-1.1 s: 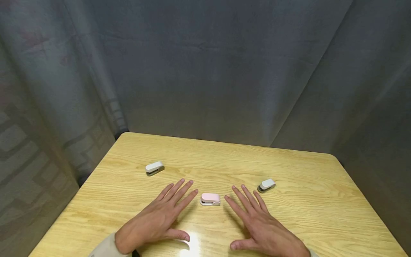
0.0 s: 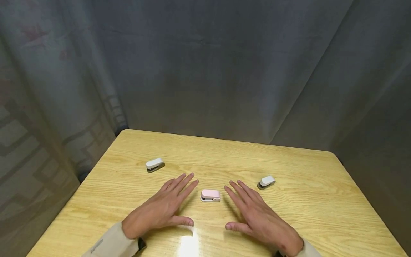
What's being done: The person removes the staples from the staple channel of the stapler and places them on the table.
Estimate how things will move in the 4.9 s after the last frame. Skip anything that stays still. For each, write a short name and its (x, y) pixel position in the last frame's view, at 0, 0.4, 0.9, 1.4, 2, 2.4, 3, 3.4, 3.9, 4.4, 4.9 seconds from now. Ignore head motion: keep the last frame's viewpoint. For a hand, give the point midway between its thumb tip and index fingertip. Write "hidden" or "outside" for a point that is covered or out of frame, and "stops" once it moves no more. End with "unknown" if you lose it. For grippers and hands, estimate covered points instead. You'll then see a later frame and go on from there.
pink mini stapler: (211, 196) (211, 196) (211, 196) (211, 196) (211, 196) (211, 196) (210, 195) (211, 196) (213, 202) stops
left hand: (197, 204) (197, 198) (200, 196) (203, 195) (205, 197) (206, 198) (204, 201) (204, 202) (206, 208) stops
right hand: (229, 208) (227, 204) (225, 201) (224, 198) (220, 196) (218, 197) (218, 199) (218, 202) (221, 207) (220, 209) (214, 210)

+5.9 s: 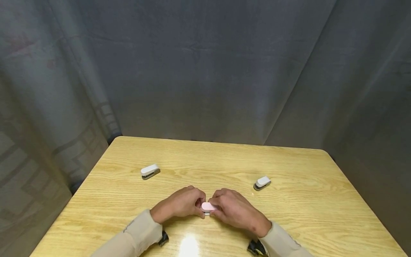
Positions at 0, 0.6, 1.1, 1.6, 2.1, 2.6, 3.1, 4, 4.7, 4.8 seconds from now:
right hand: (215, 216) (214, 214) (217, 214) (218, 213) (220, 209) (222, 209) (221, 205) (212, 208) stops

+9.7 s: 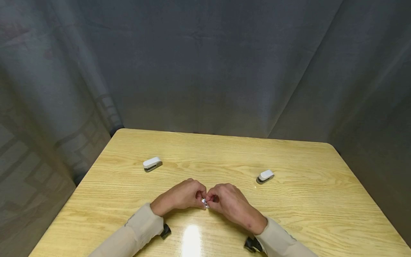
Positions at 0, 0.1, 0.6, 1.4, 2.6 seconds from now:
pink mini stapler: (205, 203) (205, 203) (206, 204) (213, 201) (218, 200)
right hand: (209, 205) (209, 205) (210, 204) (214, 220) (217, 231)

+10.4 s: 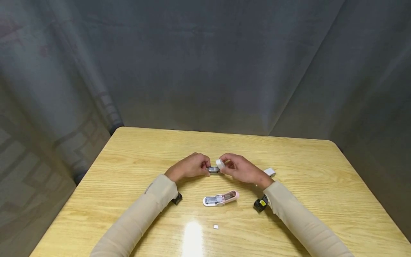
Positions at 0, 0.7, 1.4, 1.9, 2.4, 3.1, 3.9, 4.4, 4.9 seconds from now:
right hand: (222, 168) (228, 169) (226, 163) (216, 166) (214, 169) stops

